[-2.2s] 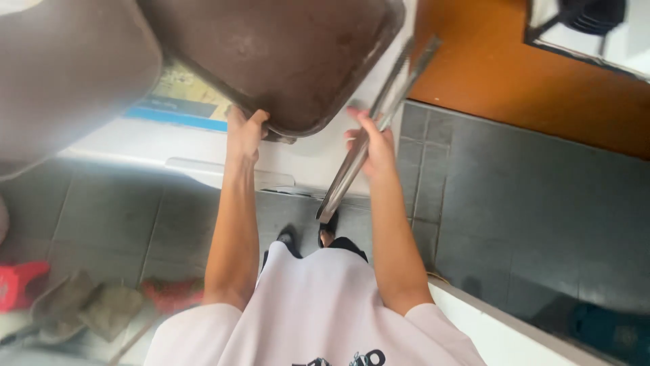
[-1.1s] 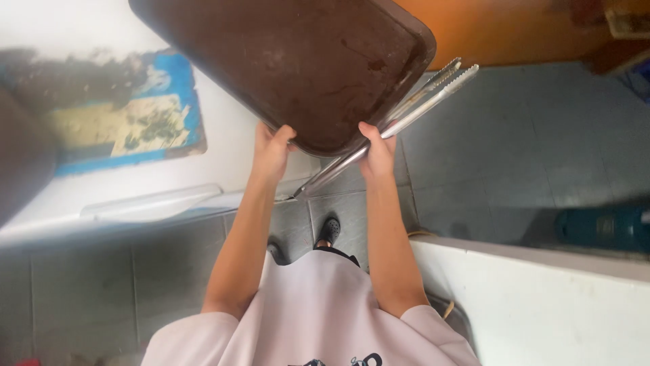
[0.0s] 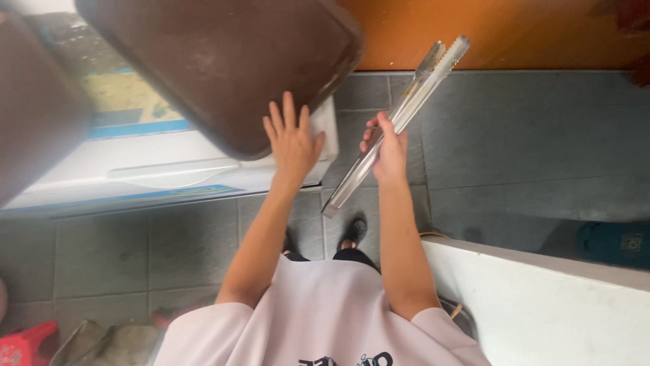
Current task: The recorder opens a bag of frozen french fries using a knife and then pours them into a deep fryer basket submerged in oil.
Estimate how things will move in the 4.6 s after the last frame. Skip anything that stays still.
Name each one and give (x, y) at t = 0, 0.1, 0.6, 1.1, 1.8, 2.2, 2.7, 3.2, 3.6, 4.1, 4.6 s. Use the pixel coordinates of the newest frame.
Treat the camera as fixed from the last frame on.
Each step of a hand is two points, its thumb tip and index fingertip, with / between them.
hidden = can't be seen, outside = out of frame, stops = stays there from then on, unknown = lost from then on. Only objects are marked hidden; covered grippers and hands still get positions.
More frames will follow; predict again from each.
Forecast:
brown plastic serving tray: (223, 51) (223, 51) (259, 73) (285, 79) (461, 104) (543, 122) (642, 149) outside outside outside outside
long metal tongs: (398, 120) (412, 114) (374, 96) (417, 109) (563, 185) (641, 193) outside outside outside outside outside
left hand: (322, 136)/(304, 107) (324, 123)/(310, 96) (305, 138)/(308, 133) (244, 124)/(209, 106) (412, 97)/(415, 75) (487, 98)/(490, 95) (621, 102)/(620, 104) outside outside outside outside
right hand: (382, 115)/(379, 116) (394, 111)/(394, 112) (349, 95)/(360, 94) (393, 101)/(403, 99) (544, 169)/(554, 170) (625, 172)/(636, 177) outside outside outside outside outside

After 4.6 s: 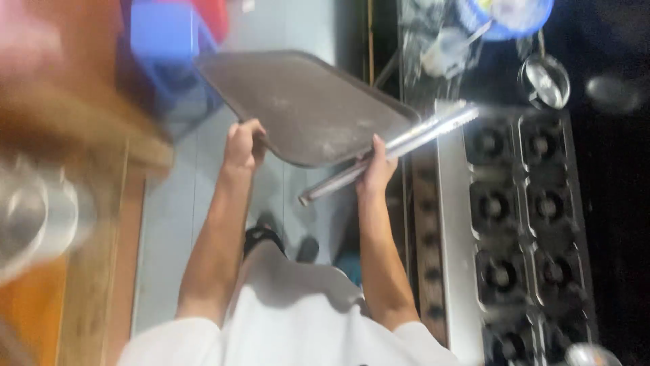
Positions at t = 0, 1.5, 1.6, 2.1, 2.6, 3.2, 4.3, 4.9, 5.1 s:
brown plastic serving tray: (305, 107) outside outside outside outside hidden hidden hidden hidden
long metal tongs: (391, 149) outside outside outside outside (362, 176) outside outside outside
left hand: (264, 116)/(255, 119) outside outside outside outside (318, 138)/(316, 145) outside outside outside
right hand: (376, 135)/(383, 129) outside outside outside outside (307, 133)/(307, 137) outside outside outside

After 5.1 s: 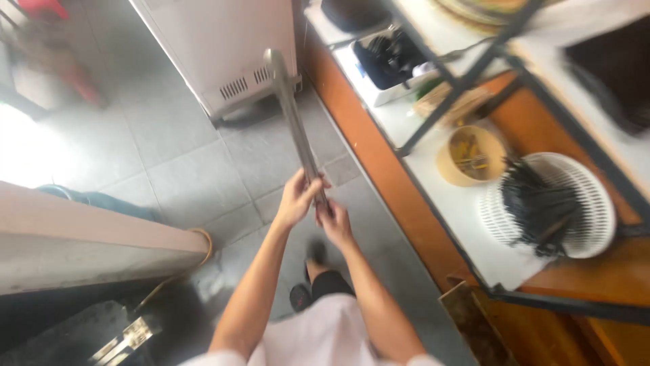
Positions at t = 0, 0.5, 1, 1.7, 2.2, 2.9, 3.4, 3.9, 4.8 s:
long metal tongs: (299, 132) (312, 65) (337, 90) (322, 108) (273, 137) (236, 257) outside outside outside
black ribbed dish: (353, 10) (353, 10) (353, 10) outside (302, 24) (264, 189) (315, 313) outside outside
left hand: (320, 181)/(321, 174) (307, 99)/(307, 85) (322, 30)/(337, 5) (315, 24)/(326, 15) (264, 35)/(261, 31) (240, 152)/(241, 151) (300, 269)/(307, 284) outside outside
right hand: (318, 203)/(316, 208) (300, 104)/(300, 98) (305, 65)/(307, 65) (320, 59)/(322, 63) (278, 95)/(280, 103) (236, 217)/(262, 226) (233, 351)/(252, 328) outside outside

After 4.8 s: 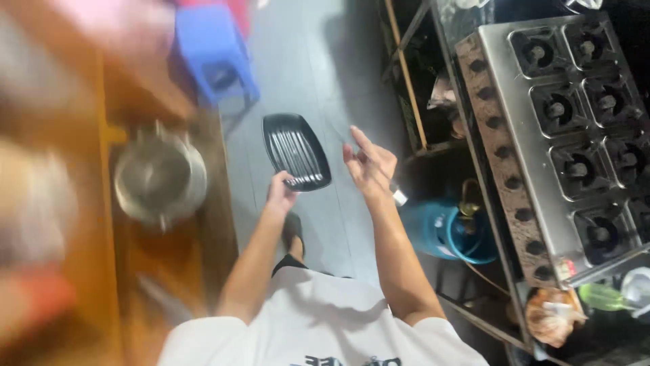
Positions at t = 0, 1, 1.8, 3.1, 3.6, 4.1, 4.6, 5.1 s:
long metal tongs: (364, 161) outside outside outside outside outside outside outside
black ribbed dish: (297, 151) outside outside outside outside stops
left hand: (289, 174)/(287, 178) outside outside outside outside outside outside outside
right hand: (348, 143)/(353, 127) outside outside outside outside outside outside outside

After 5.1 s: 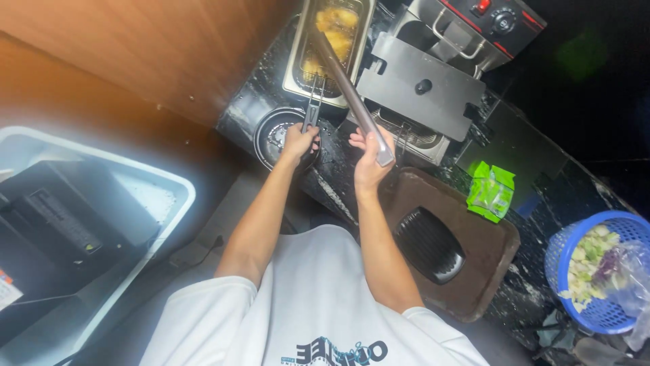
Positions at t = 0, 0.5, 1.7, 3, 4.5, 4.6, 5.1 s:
long metal tongs: (351, 97) (360, 94) (333, 88) (348, 87) (366, 82) (367, 83) (354, 97)
left hand: (318, 128)/(314, 131) (317, 128)/(313, 128) (305, 125)/(300, 120) (312, 122)/(309, 119) stops
right hand: (374, 133)/(372, 123) (377, 142)/(378, 130) (342, 110)/(351, 97) (361, 104)/(362, 98) (380, 103)/(379, 95) (381, 104)/(380, 97) (362, 110)/(363, 108)

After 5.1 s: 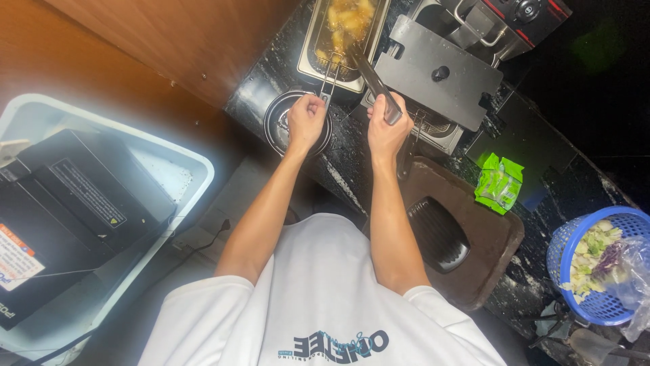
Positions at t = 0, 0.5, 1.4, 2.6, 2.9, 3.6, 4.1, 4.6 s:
long metal tongs: (374, 81) (376, 83) (377, 82) (368, 84) (403, 115) (392, 142) (382, 149) (366, 80)
left hand: (321, 106)/(321, 104) (321, 106)/(321, 104) (321, 97)/(320, 96) (313, 125)/(313, 124) (332, 135)/(331, 133) (337, 161)/(336, 158) (332, 160)/(333, 157) (315, 104)/(314, 102)
right hand: (382, 95)/(382, 93) (386, 97)/(384, 92) (387, 96)/(385, 90) (382, 117)/(383, 107) (405, 150)/(410, 138) (390, 172)/(399, 162) (381, 180)/(391, 167) (370, 102)/(379, 91)

